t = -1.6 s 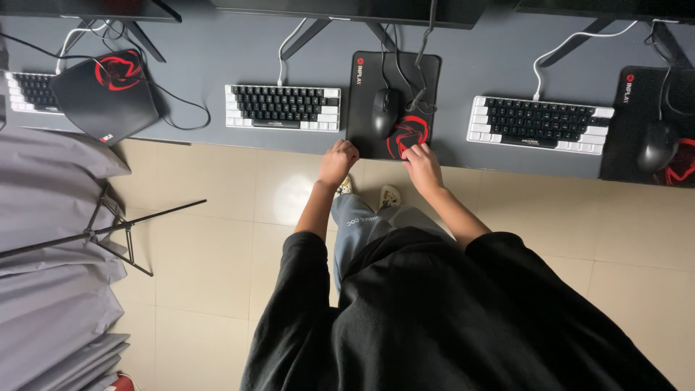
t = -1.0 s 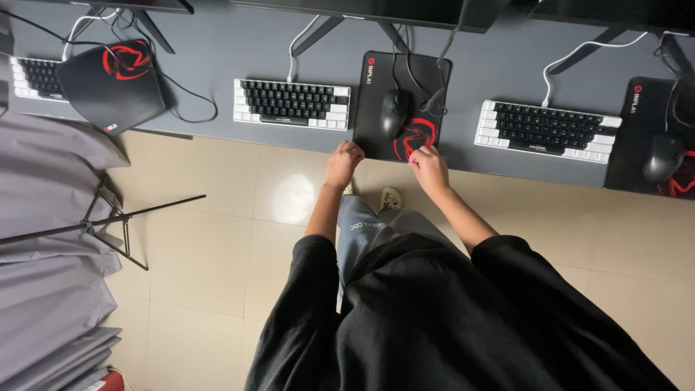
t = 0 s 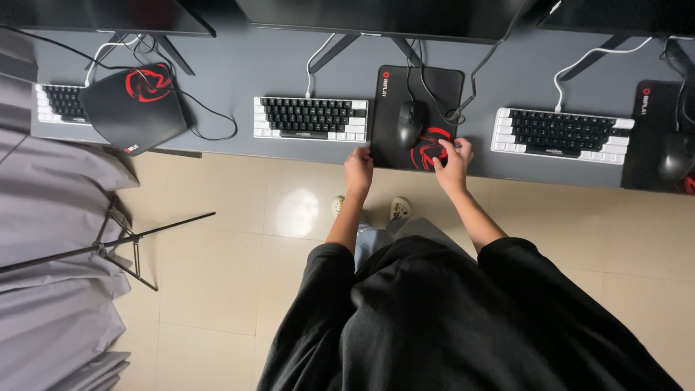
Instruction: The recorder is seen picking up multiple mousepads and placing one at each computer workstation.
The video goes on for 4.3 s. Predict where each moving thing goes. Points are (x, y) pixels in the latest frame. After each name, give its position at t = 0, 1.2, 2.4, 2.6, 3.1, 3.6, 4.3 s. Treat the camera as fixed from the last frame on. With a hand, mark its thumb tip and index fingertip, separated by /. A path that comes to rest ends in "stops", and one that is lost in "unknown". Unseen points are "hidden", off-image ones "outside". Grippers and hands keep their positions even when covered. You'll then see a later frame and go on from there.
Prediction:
black mousepad with red logo: (135, 108) (135, 108) (135, 108) (241, 157) (249, 182) (267, 169) (361, 190)
left hand: (370, 157)/(367, 151) (364, 174)/(364, 170) (274, 221)/(278, 214) (277, 203)/(283, 197) (281, 200)/(286, 195) (257, 172)/(254, 163) (342, 180)/(351, 165)
right hand: (435, 159)/(441, 140) (387, 170)/(385, 165) (276, 183)/(265, 176) (268, 154)/(258, 145) (260, 147)/(255, 133) (316, 145)/(324, 135) (402, 207)/(403, 201)

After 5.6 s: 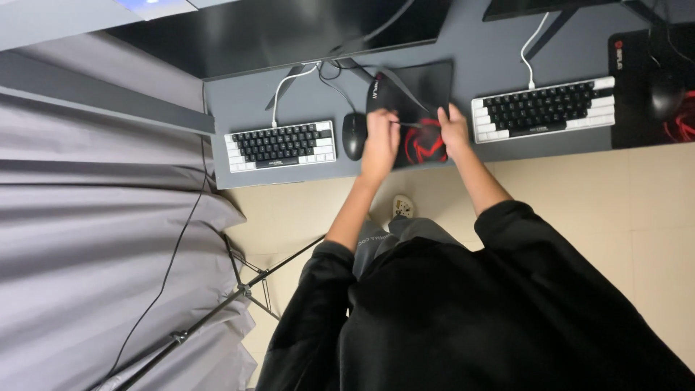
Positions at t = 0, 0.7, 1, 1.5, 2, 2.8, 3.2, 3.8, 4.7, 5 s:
black mousepad with red logo: (413, 114) (409, 120) (403, 114) (409, 100) (390, 99) (390, 99) (406, 89) (393, 88) (410, 83) (432, 94)
black wired mouse: (354, 135) (350, 124) (375, 114) (384, 118) (373, 119) (384, 114) (404, 108) stops
left hand: (393, 122)/(390, 116) (360, 138)/(357, 113) (390, 140)/(367, 109) (396, 145)/(377, 113) (388, 142)/(365, 114) (394, 134)/(370, 106) (384, 151)/(382, 142) (374, 146)/(376, 142) (382, 143)/(382, 142) (393, 146)/(394, 143)
right hand: (440, 107)/(440, 100) (440, 117)/(435, 108) (435, 112)/(436, 105) (443, 99)/(440, 90) (426, 98)/(428, 90) (421, 128)/(423, 125) (420, 149)/(421, 143) (416, 146)/(417, 138) (429, 143)/(433, 137) (441, 154)/(444, 153)

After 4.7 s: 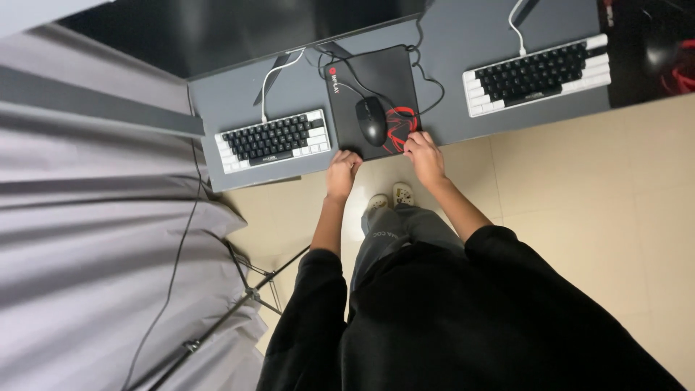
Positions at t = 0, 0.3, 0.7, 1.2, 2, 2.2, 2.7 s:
black mousepad with red logo: (372, 104) (396, 110) (377, 125) (377, 125) hidden hidden hidden
left hand: (361, 164)/(360, 164) (372, 165)/(372, 163) (384, 199)/(389, 193) (394, 218)/(402, 212) (453, 225)/(460, 220) (493, 238)/(500, 234) (543, 213)/(550, 207)
right hand: (406, 155)/(408, 149) (420, 163)/(423, 161) (423, 201)/(426, 193) (435, 243)/(442, 235) (514, 271)/(531, 263) (540, 285)/(557, 279) (606, 266)/(625, 254)

